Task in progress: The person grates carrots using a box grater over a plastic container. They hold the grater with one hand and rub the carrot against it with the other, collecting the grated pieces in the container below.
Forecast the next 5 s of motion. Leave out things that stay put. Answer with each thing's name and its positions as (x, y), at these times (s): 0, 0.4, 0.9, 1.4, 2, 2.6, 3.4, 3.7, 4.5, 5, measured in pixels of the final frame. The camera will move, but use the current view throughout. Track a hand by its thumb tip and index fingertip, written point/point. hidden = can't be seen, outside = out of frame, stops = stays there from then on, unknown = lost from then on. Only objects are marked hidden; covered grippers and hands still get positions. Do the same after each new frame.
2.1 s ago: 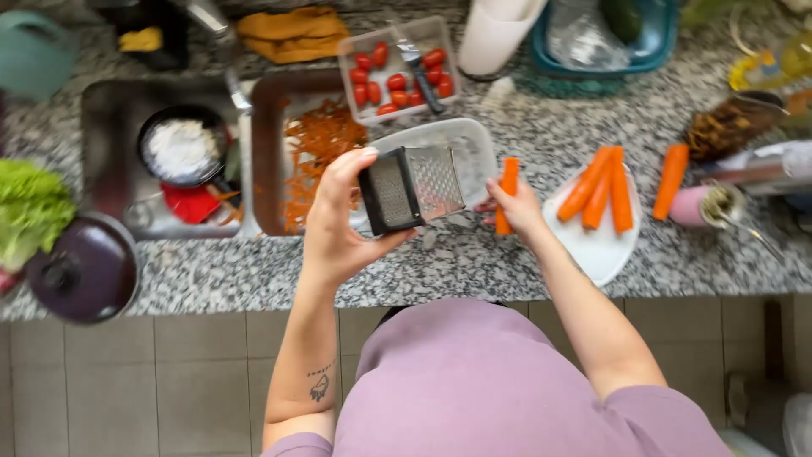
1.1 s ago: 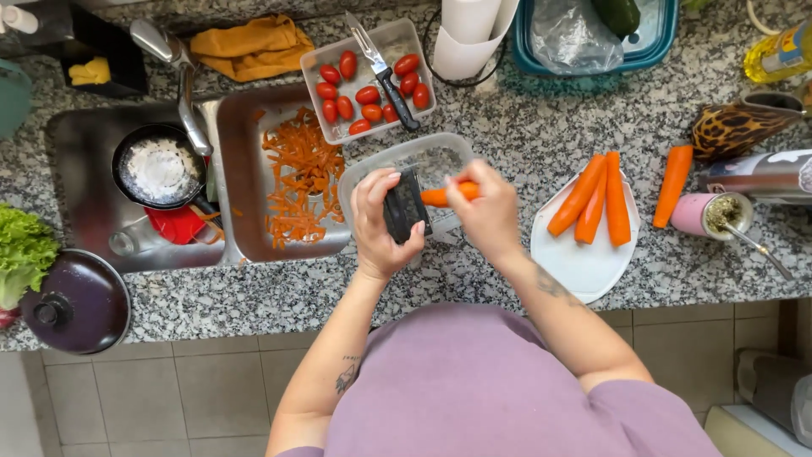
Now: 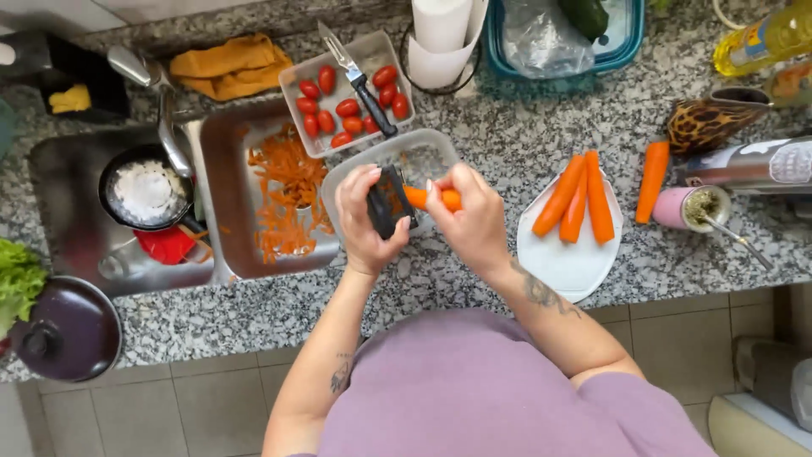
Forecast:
metal box grater with black handle: (392, 201) (394, 197) (397, 196) (425, 196) (433, 198) (430, 195) (430, 191) (432, 193) (430, 194) (386, 205)
peeled carrot: (434, 198) (452, 185) (445, 185) (468, 190) (471, 184) (467, 180) (463, 177) (466, 180) (466, 181) (439, 186)
left hand: (412, 220)/(380, 174) (414, 217)/(380, 172) (415, 216)/(385, 169) (447, 217)/(417, 167) (453, 217)/(420, 170) (452, 216)/(418, 167) (450, 209)/(418, 162) (451, 211)/(421, 165) (451, 213)/(418, 166) (386, 227)/(340, 191)
right hand: (431, 185)/(441, 192) (449, 201)/(464, 165) (444, 187)/(455, 168) (469, 191)/(483, 179) (470, 186)/(484, 170) (461, 183)/(477, 164) (458, 179)/(474, 163) (457, 182)/(471, 165) (456, 181)/(471, 164) (422, 194)/(448, 168)

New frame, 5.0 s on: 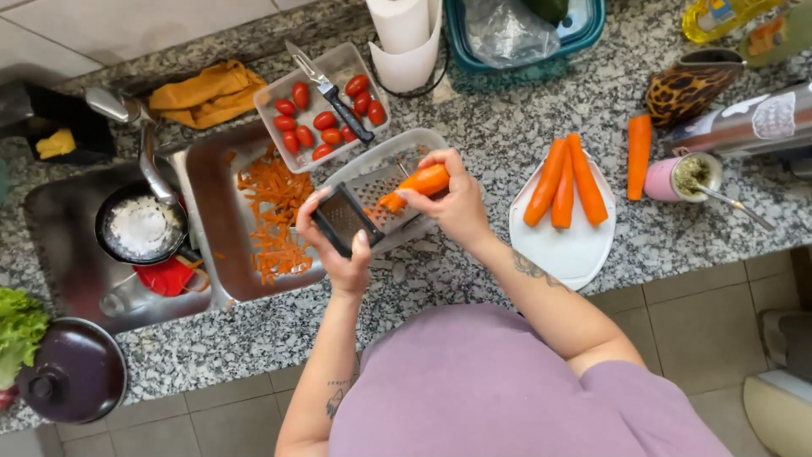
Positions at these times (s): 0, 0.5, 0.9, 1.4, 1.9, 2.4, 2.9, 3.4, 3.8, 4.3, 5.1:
metal box grater with black handle: (365, 209) (352, 227) (363, 215) (361, 217) (368, 214) (372, 214) stops
peeled carrot: (417, 185) (396, 214) (411, 184) (407, 192) (416, 180) (410, 193) (427, 173) (402, 194) (413, 181) (410, 199) (422, 178)
left hand: (367, 232)/(317, 200) (361, 246)/(318, 215) (366, 237)/(327, 205) (368, 241)/(328, 205) (368, 237)/(331, 201) (378, 234)/(341, 197) (378, 235)/(339, 196) (380, 233)/(342, 195) stops
right hand: (401, 195)/(425, 166) (376, 225)/(388, 196) (395, 193)/(409, 170) (391, 197)/(408, 175) (401, 184)/(418, 166) (389, 196)/(407, 176) (409, 177)/(425, 162) (385, 195)/(397, 178) (398, 179)/(407, 169) (391, 198)/(398, 187) (409, 180)/(414, 170)

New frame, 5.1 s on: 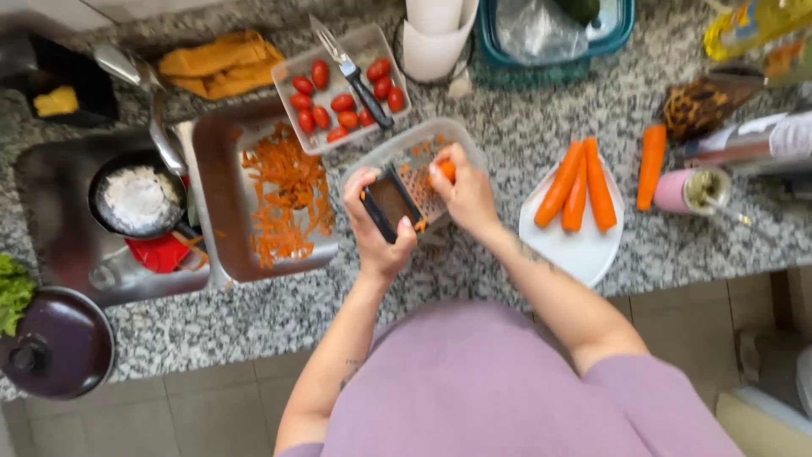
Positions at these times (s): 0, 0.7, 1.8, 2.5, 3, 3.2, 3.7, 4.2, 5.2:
peeled carrot: (445, 170) (444, 158) (442, 165) (446, 164) (431, 165) hidden hidden hidden (415, 189)
right hand: (433, 171)/(437, 161) (430, 151)/(445, 154) (433, 156)/(445, 161) (440, 162)/(445, 155) (421, 161)/(429, 151) (425, 159)/(431, 150) (437, 162)/(433, 137) (420, 168)/(406, 122) (414, 170)/(431, 179)

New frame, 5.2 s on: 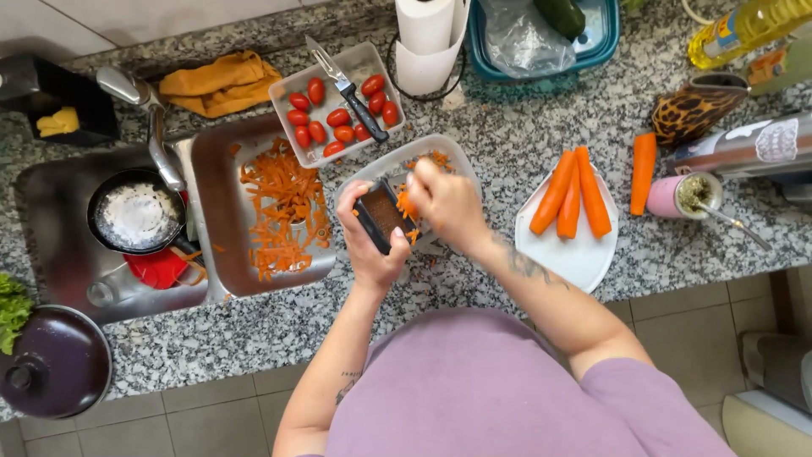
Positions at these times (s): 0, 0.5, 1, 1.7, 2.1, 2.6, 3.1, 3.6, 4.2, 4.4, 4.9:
peeled carrot: (407, 199) (439, 177) hidden hidden (417, 197) hidden hidden hidden hidden hidden hidden
left hand: (399, 230)/(364, 191) (412, 227)/(375, 185) (416, 220)/(379, 178) (410, 225)/(374, 185) (392, 231)/(358, 193) (393, 236)/(356, 196) (389, 235)/(352, 197) (394, 235)/(358, 196) (395, 234)/(359, 196) (391, 236)/(354, 199) (393, 232)/(358, 193)
right hand: (406, 181)/(423, 189) (428, 169)/(438, 176) (425, 163)/(433, 169) (421, 174)/(433, 186) (418, 187)/(430, 191) (417, 173)/(435, 194) (399, 186)/(418, 206) (402, 189)/(420, 204) (408, 188)/(424, 205) (402, 195)/(419, 218) (418, 178)/(433, 199)

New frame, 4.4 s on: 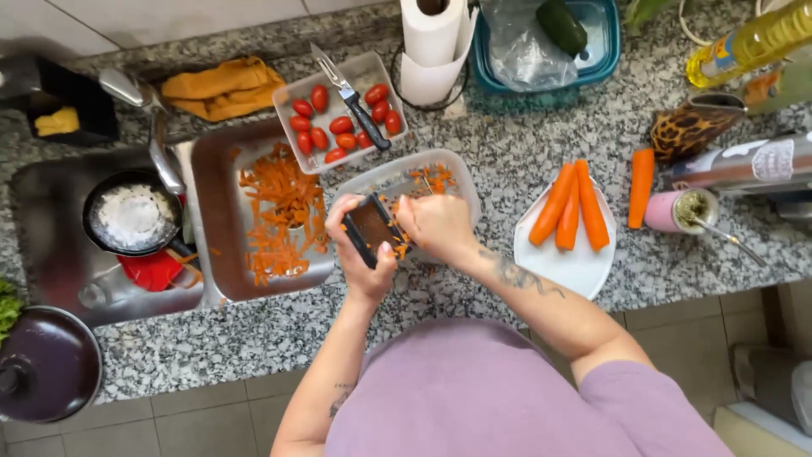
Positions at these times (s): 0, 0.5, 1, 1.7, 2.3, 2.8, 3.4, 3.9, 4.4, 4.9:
metal box grater with black handle: (379, 227) (386, 221) (410, 218) (408, 211) (387, 224) (370, 225) (364, 231) (375, 231) (377, 225) (368, 227)
peeled carrot: hidden hidden (463, 183) (545, 152) stops
peeled carrot: (641, 188) (641, 188) (641, 188) (637, 152) (444, 203) (407, 218) (383, 231) (418, 203) (426, 205) (415, 182)
left hand: (390, 244)/(354, 206) (392, 240)/(357, 200) (402, 236)/(369, 193) (399, 232)/(366, 191) (388, 243)/(354, 202) (377, 244)/(344, 203) (377, 248)/(342, 207) (381, 250)/(347, 211) (375, 245)/(342, 205) (368, 249)/(336, 211)
right hand: (401, 203)/(417, 226) (417, 185)/(431, 207) (462, 189)/(465, 179) (628, 169)/(656, 146) (437, 197)/(459, 180) (402, 212)/(417, 195) (384, 227)/(389, 211) (411, 203)/(421, 186) (418, 193)/(439, 183) (398, 182)/(410, 197)

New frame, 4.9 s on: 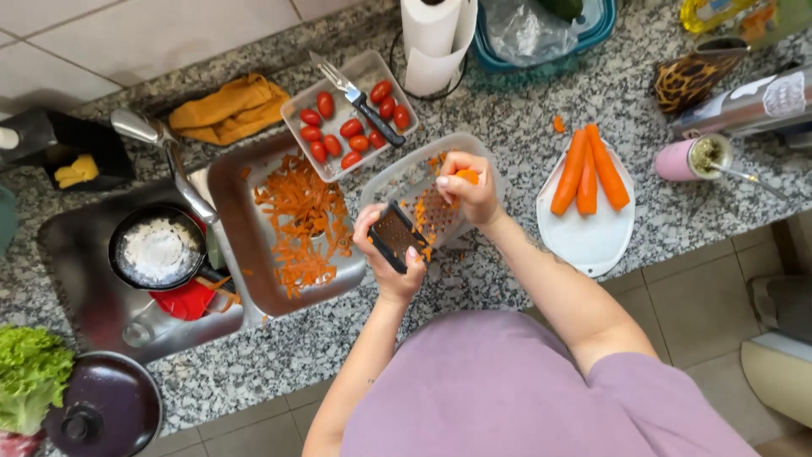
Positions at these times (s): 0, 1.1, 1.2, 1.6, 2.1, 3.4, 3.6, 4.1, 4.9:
peeled carrot: (464, 179) (481, 178) (473, 192) (467, 194) (468, 189) (464, 207) (479, 192) (472, 192) (449, 202)
right hand: (439, 181)/(449, 193) (463, 184)/(486, 154) (444, 197)/(477, 164) (440, 196)/(475, 168) (446, 189)/(472, 169) (438, 208)/(465, 188) (457, 194)/(477, 177) (446, 194)/(472, 174) (419, 201)/(447, 186)

